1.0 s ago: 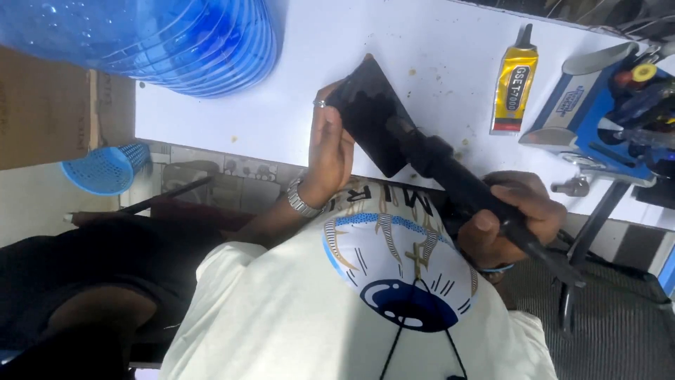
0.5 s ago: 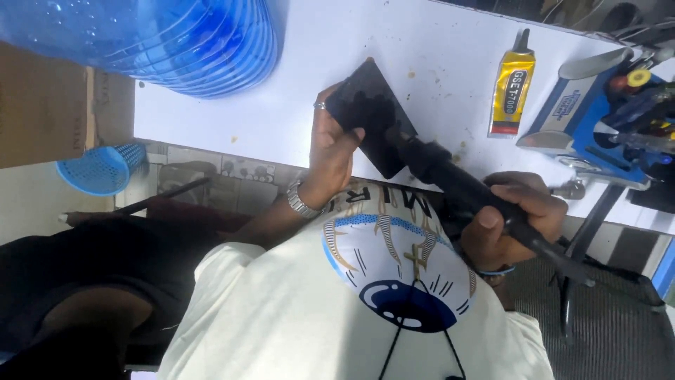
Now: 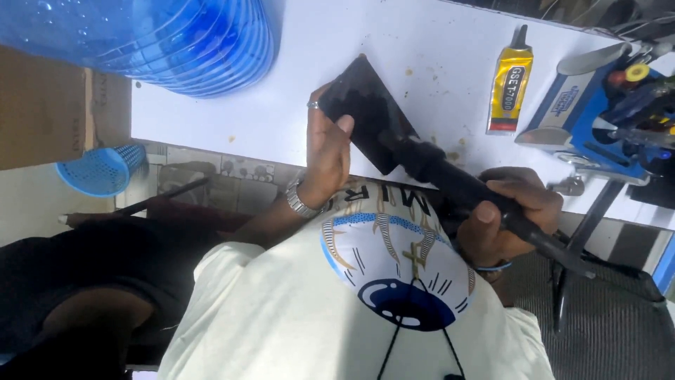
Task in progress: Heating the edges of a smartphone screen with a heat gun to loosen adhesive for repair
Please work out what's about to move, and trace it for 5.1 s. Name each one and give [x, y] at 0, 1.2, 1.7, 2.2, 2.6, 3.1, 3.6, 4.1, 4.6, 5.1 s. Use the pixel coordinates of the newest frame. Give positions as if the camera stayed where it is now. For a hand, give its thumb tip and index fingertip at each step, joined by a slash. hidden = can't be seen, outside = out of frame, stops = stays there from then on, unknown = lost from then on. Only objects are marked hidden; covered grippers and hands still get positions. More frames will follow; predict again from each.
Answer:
black heat gun: [472, 194] [467, 204] [467, 205] [465, 205] [464, 202] [471, 194] [470, 185] [477, 184] [477, 178] [480, 183]
left hand: [350, 118]/[339, 83] [322, 116]/[331, 78] [324, 120]/[335, 83] stops
right hand: [484, 210]/[498, 180] [472, 215]/[482, 193] [475, 216]/[478, 192] [473, 215]/[470, 188] [468, 213]/[465, 182] [479, 195]/[471, 171] [479, 194]/[473, 162] [487, 187]/[477, 158] [485, 189]/[480, 158] [490, 186]/[481, 161]

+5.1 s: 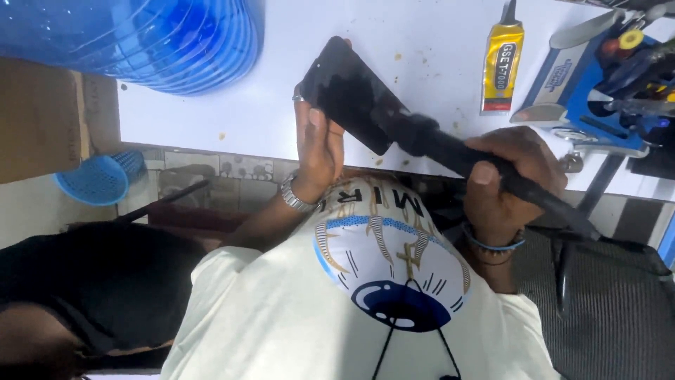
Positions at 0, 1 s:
black smartphone: [351, 94] [381, 97]
black heat gun: [472, 164] [674, 248]
left hand: [316, 112]/[327, 80] [326, 94]/[349, 47]
right hand: [482, 165]/[473, 141] [561, 273]/[628, 306]

